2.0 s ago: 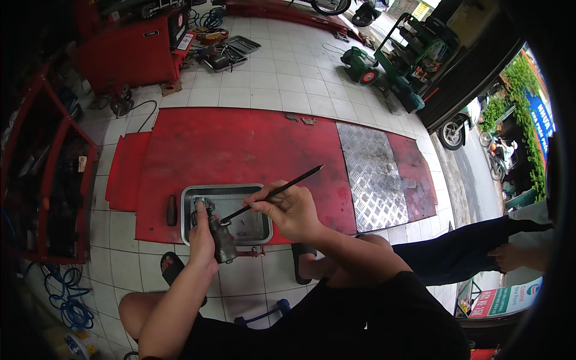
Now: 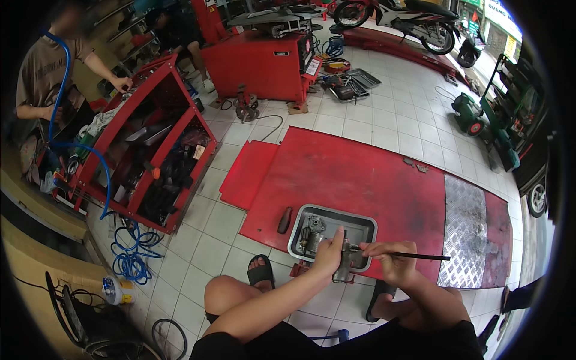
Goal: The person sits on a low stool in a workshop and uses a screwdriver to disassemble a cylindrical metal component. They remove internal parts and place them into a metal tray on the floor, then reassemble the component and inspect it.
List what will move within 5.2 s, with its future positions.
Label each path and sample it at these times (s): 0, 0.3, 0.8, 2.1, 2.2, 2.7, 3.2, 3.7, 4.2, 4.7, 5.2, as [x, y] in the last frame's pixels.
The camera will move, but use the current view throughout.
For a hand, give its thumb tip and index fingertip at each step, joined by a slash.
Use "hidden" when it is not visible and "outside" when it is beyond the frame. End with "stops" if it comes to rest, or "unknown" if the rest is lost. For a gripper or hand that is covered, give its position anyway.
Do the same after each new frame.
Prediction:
cylindrical metal starter motor: [343, 262] [336, 258] [323, 246] stops
long black screwdriver: [401, 255] [399, 251] [399, 223] [355, 210] [354, 211] [356, 211] [360, 208] stops
left hand: [339, 226]/[347, 239] [332, 225]/[340, 237] [316, 214]/[333, 232] [310, 210]/[328, 227] stops
right hand: [376, 251]/[369, 255] [374, 245]/[366, 250] [373, 230]/[368, 225] [362, 226]/[360, 216] [362, 228]/[361, 217] [364, 230]/[363, 220] [366, 228]/[365, 219] stops

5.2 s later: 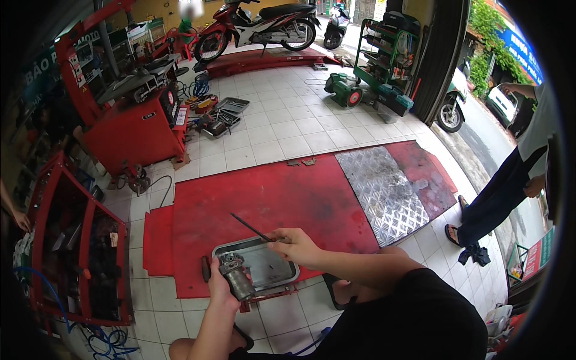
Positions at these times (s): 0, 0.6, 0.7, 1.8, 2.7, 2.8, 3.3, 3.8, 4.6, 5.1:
cylindrical metal starter motor: [237, 277] [236, 277] [236, 276] [186, 269] [188, 269] [189, 270] [207, 271] [238, 273] [246, 276] [252, 276]
long black screwdriver: [256, 231] [258, 231] [258, 231] [249, 293] [265, 252] [267, 252] [267, 251] [263, 225] [260, 237] [273, 235]
left hand: [212, 256]/[238, 261] [211, 257]/[237, 261] [211, 257]/[237, 261] [161, 257]/[181, 251] [162, 256]/[184, 250] [163, 256]/[186, 250] [174, 248]/[202, 252] [211, 254]/[234, 255] [222, 256]/[247, 253] [225, 257]/[251, 255]
right hand: [269, 245]/[265, 238] [270, 245]/[266, 237] [270, 245]/[266, 238] [255, 300]/[264, 299] [274, 266]/[279, 260] [276, 265]/[280, 260] [275, 261]/[279, 258] [254, 259]/[255, 253] [254, 270]/[257, 265] [259, 267]/[260, 262]

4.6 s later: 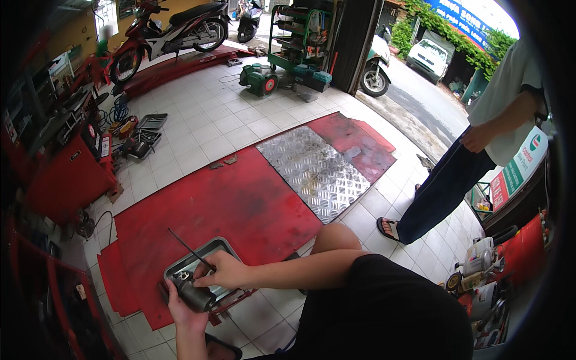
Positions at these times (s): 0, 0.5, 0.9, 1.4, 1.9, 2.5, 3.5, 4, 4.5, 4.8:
cylindrical metal starter motor: [193, 292] [198, 291] [198, 291] [201, 290] [204, 287] [197, 292] [194, 293] [196, 292] [198, 292] [180, 302]
long black screwdriver: [192, 251] [202, 245] [202, 244] [213, 248] [214, 248] [196, 251] [193, 254] [194, 251] [193, 257] [195, 245]
left hand: [165, 279]/[187, 269] [169, 279]/[191, 271] [169, 281]/[191, 271] [169, 282]/[190, 270] [171, 284]/[190, 269] [165, 286]/[183, 271] [164, 287]/[181, 271] [165, 286]/[183, 270] [166, 285]/[183, 271] [146, 296]/[170, 284]
right hand: [198, 284]/[199, 279] [200, 280]/[201, 275] [202, 281]/[203, 277] [202, 278]/[203, 275] [202, 276]/[205, 274] [193, 279]/[200, 279] [190, 279]/[199, 276] [190, 278]/[200, 276] [192, 276]/[198, 272] [194, 262]/[205, 259]

